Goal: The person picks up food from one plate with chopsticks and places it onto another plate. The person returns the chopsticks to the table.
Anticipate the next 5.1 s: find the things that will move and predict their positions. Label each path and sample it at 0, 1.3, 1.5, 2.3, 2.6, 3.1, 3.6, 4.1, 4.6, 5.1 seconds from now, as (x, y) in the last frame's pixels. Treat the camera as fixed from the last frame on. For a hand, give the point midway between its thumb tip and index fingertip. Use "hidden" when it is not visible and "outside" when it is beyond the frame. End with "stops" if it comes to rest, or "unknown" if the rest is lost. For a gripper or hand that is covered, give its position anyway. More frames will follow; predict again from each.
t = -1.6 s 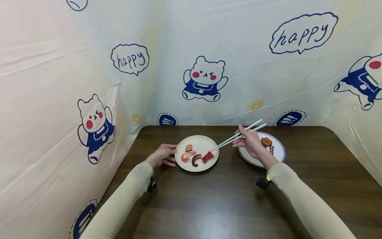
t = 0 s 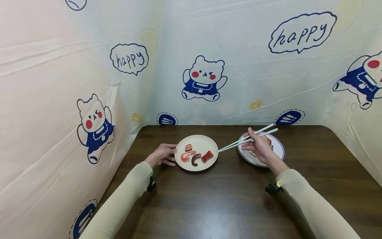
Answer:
pair of pale green chopsticks: (247, 139) (268, 139) (274, 140) (294, 140) (297, 139) (300, 138) (301, 138) (299, 140) stops
right hand: (241, 133) (262, 133) (268, 134) (286, 134) (290, 133) (293, 130) (294, 132) (293, 133) (292, 132) (289, 132)

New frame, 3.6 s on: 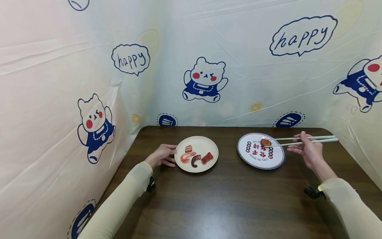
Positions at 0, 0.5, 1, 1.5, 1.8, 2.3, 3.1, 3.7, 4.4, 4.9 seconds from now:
pair of pale green chopsticks: (301, 141) (299, 142) (299, 141) (298, 141) (297, 141) (297, 140) (297, 137) stops
right hand: (294, 134) (293, 135) (292, 134) (290, 135) (290, 135) (292, 133) (288, 131) (291, 131) (289, 132) (286, 131)

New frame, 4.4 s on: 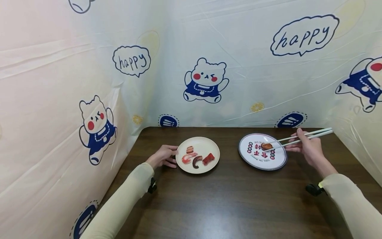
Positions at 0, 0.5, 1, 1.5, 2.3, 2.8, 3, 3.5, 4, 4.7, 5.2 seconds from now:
pair of pale green chopsticks: (298, 139) (297, 136) (296, 137) (289, 137) (282, 133) (280, 129) (278, 127) (270, 128) (262, 127) (253, 128) (246, 128)
round orange-brown food piece: (267, 146) (266, 145) (264, 146) (260, 145) (257, 143) (255, 141) (254, 140) (247, 141) (240, 140) (232, 141) (225, 142)
right hand: (291, 133) (288, 132) (290, 132) (285, 130) (276, 126) (274, 123) (272, 122) (265, 122) (257, 122) (248, 121) (241, 122)

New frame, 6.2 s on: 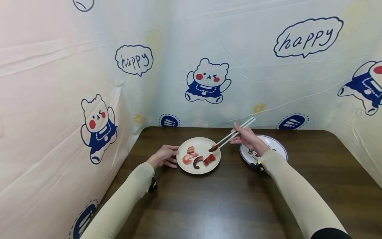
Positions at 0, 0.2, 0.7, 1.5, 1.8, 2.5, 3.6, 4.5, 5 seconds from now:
pair of pale green chopsticks: (233, 133) (231, 135) (227, 136) (225, 137) (224, 137) (226, 138) (231, 138) (239, 139) (243, 141)
round orange-brown food piece: (213, 149) (211, 149) (207, 149) (205, 152) stops
right hand: (228, 128) (225, 130) (222, 131) (219, 131) (218, 131) (220, 131) (225, 132) (231, 133) (234, 137)

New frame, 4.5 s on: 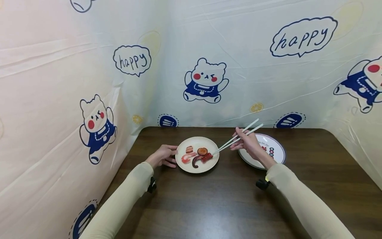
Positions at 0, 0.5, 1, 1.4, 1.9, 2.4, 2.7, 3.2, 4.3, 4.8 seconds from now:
pair of pale green chopsticks: (237, 138) (241, 140) (245, 141) (248, 142) (244, 150) (241, 157) (238, 162) (234, 165) (230, 173) (230, 174)
right hand: (229, 132) (232, 136) (237, 137) (238, 138) (232, 147) (227, 157) (225, 162) (221, 165) (219, 176) (221, 174)

